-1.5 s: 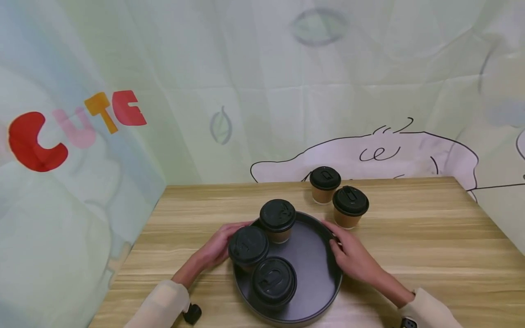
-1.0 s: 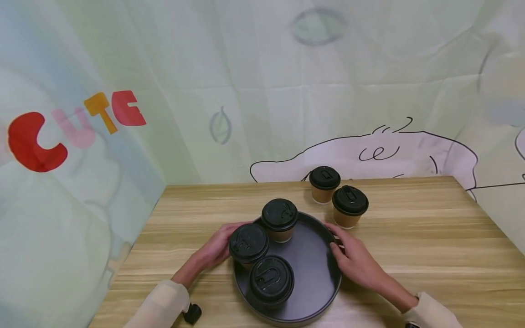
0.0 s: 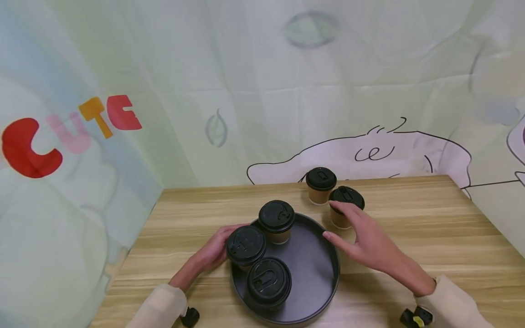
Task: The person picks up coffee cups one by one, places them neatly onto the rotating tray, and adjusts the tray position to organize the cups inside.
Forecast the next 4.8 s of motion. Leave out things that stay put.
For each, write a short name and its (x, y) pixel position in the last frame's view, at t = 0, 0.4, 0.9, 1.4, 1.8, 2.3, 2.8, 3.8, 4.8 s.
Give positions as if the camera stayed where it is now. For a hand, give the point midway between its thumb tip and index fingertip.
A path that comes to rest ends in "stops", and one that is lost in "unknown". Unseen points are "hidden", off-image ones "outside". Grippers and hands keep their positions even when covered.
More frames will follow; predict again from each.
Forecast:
brown coffee cup with black lid: (345, 207) (345, 207) (345, 206) (344, 205) (344, 205) (347, 207) (344, 208) (316, 255) (313, 273)
right hand: (317, 217) (327, 196) (327, 190) (326, 193) (328, 194) (330, 196) (326, 197) (293, 249) (289, 269)

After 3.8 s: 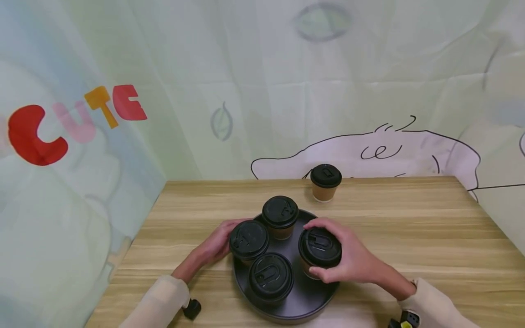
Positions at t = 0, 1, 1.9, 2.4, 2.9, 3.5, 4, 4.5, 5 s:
brown coffee cup with black lid: (319, 252) (315, 270) (313, 271) (313, 270) (314, 270) (314, 270) (313, 270) (311, 275) (306, 278)
brown coffee cup with black lid: (271, 279) (271, 279) (271, 279) (271, 279) (271, 279) (271, 279) (269, 279) (265, 277) (262, 273)
right hand: (297, 246) (292, 265) (290, 268) (298, 251) (306, 213) (292, 211) unknown

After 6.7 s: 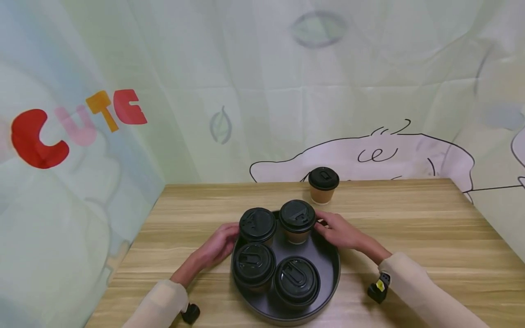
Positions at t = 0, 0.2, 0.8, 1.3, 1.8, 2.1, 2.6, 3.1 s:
brown coffee cup with black lid: (297, 283) (297, 283) (289, 285) (284, 285) (279, 285) stops
brown coffee cup with black lid: (297, 221) (297, 221) (303, 224) (307, 227) (310, 230) stops
brown coffee cup with black lid: (258, 230) (258, 230) (263, 226) (268, 223) (271, 221) stops
brown coffee cup with black lid: (254, 267) (254, 267) (252, 262) (251, 256) (251, 253) stops
right hand: (298, 218) (298, 218) (304, 222) (309, 229) (312, 232) (313, 233) (315, 228) (328, 214)

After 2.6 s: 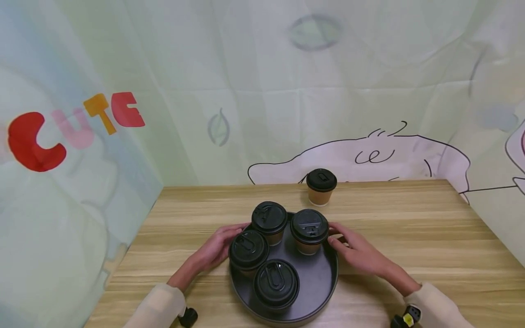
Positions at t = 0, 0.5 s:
right hand: (313, 229) (325, 215)

